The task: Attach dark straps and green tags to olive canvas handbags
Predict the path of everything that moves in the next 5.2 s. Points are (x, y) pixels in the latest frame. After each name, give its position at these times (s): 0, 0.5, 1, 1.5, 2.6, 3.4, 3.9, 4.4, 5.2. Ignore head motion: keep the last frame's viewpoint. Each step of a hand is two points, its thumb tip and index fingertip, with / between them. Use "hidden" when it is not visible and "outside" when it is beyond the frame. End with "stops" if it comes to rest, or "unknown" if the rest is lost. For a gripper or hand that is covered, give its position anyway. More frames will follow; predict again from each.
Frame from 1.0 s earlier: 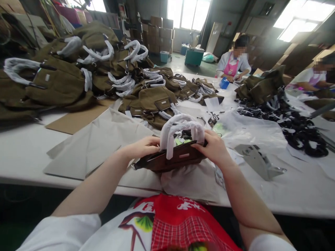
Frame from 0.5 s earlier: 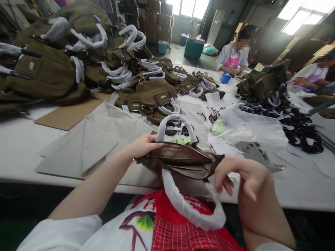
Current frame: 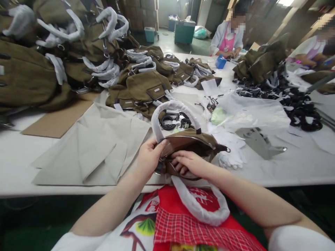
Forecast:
olive canvas handbag with wrapped handles: (188, 150) (191, 149) (188, 151) (173, 160) (177, 162) (177, 152) (177, 154) (177, 154) (186, 153)
left hand: (170, 142)/(171, 139) (173, 144)/(173, 141) (172, 154)/(171, 150) (158, 163)/(156, 162) (162, 161)/(164, 159) (171, 155)/(175, 154) (174, 157)/(179, 158) (179, 153)/(184, 154) (184, 152)/(182, 149)
right hand: (174, 165)/(171, 169) (184, 153)/(186, 157) (176, 167)/(175, 165) (172, 192)/(165, 188) (213, 131)/(212, 132) (175, 166)/(174, 165) (179, 168)/(175, 166) unknown

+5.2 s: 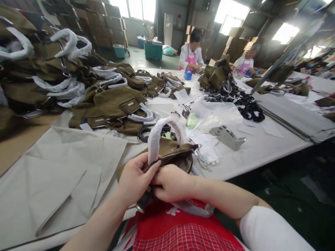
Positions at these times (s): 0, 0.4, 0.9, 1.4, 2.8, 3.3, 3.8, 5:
olive canvas handbag with wrapped handles: (165, 162) (165, 158) (161, 160) (145, 194) (152, 181) (146, 190) (151, 184) (149, 184)
white hang tag with string: hidden hidden hidden hidden (185, 131) (169, 146) (196, 127) hidden
left hand: (160, 161)/(160, 158) (150, 169)/(154, 154) (157, 177)/(160, 179) (156, 170)/(154, 180) (161, 172)/(162, 180) (161, 173)/(163, 179) (160, 173)/(159, 184) (153, 172)/(157, 182)
right hand: (153, 189)/(152, 188) (158, 178)/(157, 186) (161, 170)/(166, 179) (153, 179)/(148, 179) (182, 134)/(182, 140) (165, 152)/(164, 158) (193, 127)/(191, 133) (169, 166)/(174, 177)

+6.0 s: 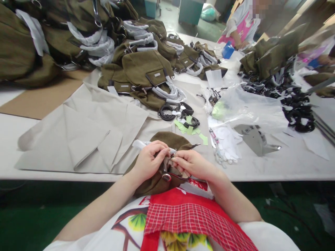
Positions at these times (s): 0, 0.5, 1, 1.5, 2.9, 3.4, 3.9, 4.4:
olive canvas handbag with wrapped handles: (163, 164) (164, 163) (170, 161) (165, 164) stops
coiled dark strap: (169, 112) (169, 112) (169, 112) (173, 113) (160, 147) (163, 151) (155, 146) (153, 145)
right hand: (174, 158)/(177, 167) (166, 159)/(162, 159) (178, 150)/(175, 156) (174, 158)/(170, 165) (166, 164)/(166, 171) (168, 163)/(167, 170) (172, 159)/(171, 166) (171, 159)/(170, 166)

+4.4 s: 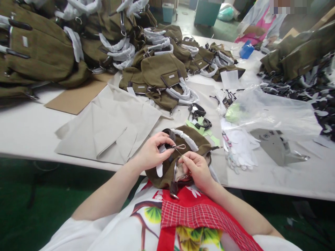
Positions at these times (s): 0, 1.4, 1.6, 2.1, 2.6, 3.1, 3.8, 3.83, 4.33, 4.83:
coiled dark strap: (165, 142) (171, 140) stops
left hand: (173, 149)/(175, 148) (182, 156)/(184, 159) (182, 156)/(183, 160) (185, 158)/(186, 162) (186, 158)/(186, 163) (186, 159)/(184, 164) (187, 158)/(184, 165) (187, 158)/(184, 165) (187, 157)/(185, 163) (186, 154)/(185, 160)
right hand: (182, 157)/(181, 163) (186, 158)/(186, 159) (187, 160)/(184, 161) (188, 161)/(183, 159) (191, 162)/(185, 160) (190, 162)/(189, 165) (189, 162)/(187, 164) (189, 162)/(187, 164) (192, 159)/(190, 160) (198, 158)/(195, 158)

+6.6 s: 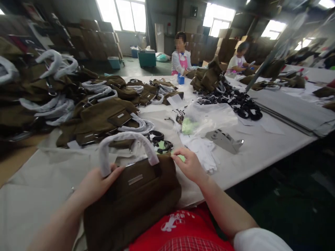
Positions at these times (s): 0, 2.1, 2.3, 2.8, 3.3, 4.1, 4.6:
olive canvas handbag with wrapped handles: (133, 199) (130, 186) (123, 195) (119, 211) (119, 211) (123, 214) (131, 203)
braided dark charm with metal ring: hidden (181, 105) (171, 113) (152, 167) (151, 176) (152, 190) (155, 185)
left hand: (125, 168)/(119, 178) (155, 197)/(157, 180) (151, 183)/(148, 166) (148, 190)/(151, 186) (143, 185)/(144, 189) (135, 172)/(138, 160) (143, 163)/(145, 163)
right hand: (173, 157)/(172, 158) (178, 109)/(179, 111) (166, 123)/(168, 127) (150, 174)/(152, 174) (154, 179)/(159, 188) (147, 179)/(150, 183) (150, 175)/(153, 178)

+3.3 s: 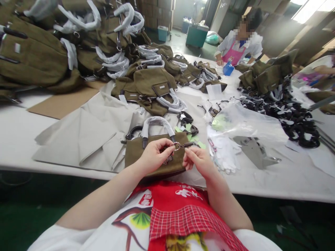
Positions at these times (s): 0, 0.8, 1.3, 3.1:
olive canvas handbag with wrapped handles: (154, 158) (153, 161) (153, 159) (174, 139)
braided dark charm with metal ring: (184, 145) (182, 155) (181, 154) hidden
left hand: (177, 148)/(174, 151) (171, 136)/(174, 128) (172, 134)/(172, 134) unknown
right hand: (187, 148)/(186, 157) (181, 144)/(181, 150) (179, 145)/(181, 148) (163, 145)/(167, 146)

